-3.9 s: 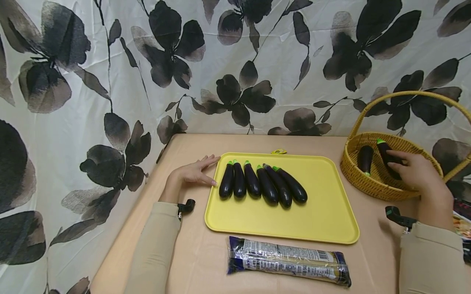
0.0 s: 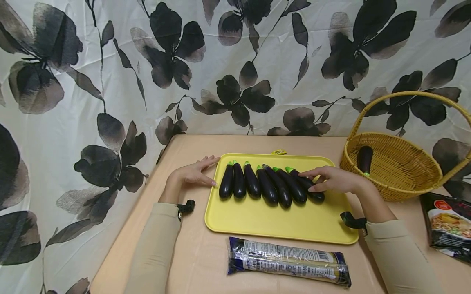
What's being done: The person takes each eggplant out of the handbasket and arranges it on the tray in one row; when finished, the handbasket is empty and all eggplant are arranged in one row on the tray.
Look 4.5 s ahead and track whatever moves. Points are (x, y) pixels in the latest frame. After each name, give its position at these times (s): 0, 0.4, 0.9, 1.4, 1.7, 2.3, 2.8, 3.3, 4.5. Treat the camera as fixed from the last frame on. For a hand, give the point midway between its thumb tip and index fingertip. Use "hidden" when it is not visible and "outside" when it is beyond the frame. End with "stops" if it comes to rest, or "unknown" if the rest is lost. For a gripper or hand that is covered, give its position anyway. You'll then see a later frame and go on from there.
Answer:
right hand: (304, 183) (304, 184) (304, 181) (324, 152) (343, 144) (362, 146) (363, 155) (362, 150) (371, 145)

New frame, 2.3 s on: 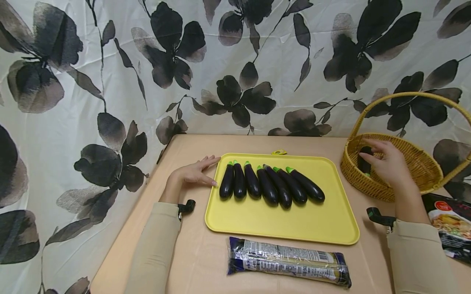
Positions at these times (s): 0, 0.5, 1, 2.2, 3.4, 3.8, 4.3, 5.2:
dark purple eggplant with green stem: (364, 161) (364, 161) (366, 157) (372, 157) (348, 154) (333, 168) (326, 173) (325, 181)
right hand: (363, 145) (363, 155) (362, 150) (371, 144) (347, 146) (329, 159) (319, 169) (316, 176)

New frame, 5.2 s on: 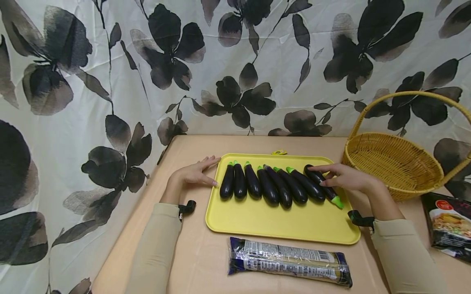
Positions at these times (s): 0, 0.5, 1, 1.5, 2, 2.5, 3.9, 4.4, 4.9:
dark purple eggplant with green stem: (322, 185) (322, 184) (321, 183) (319, 178) (313, 171) (315, 170) (324, 163) (330, 159) (326, 154)
right hand: (315, 177) (315, 177) (314, 177) (313, 172) (312, 168) (316, 169) (317, 156) (320, 146) (325, 141)

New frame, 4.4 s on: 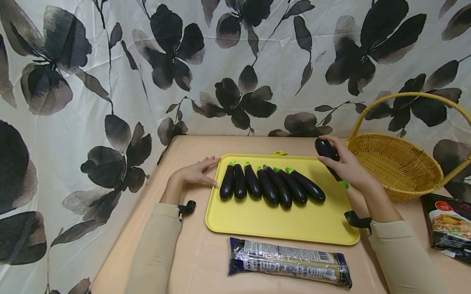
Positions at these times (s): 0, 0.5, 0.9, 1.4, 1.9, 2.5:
dark purple eggplant with green stem: (330, 160) (326, 155) (324, 153) (317, 164) (314, 170) hidden
right hand: (320, 147) (326, 142) (326, 153) (319, 165) (316, 173) unknown

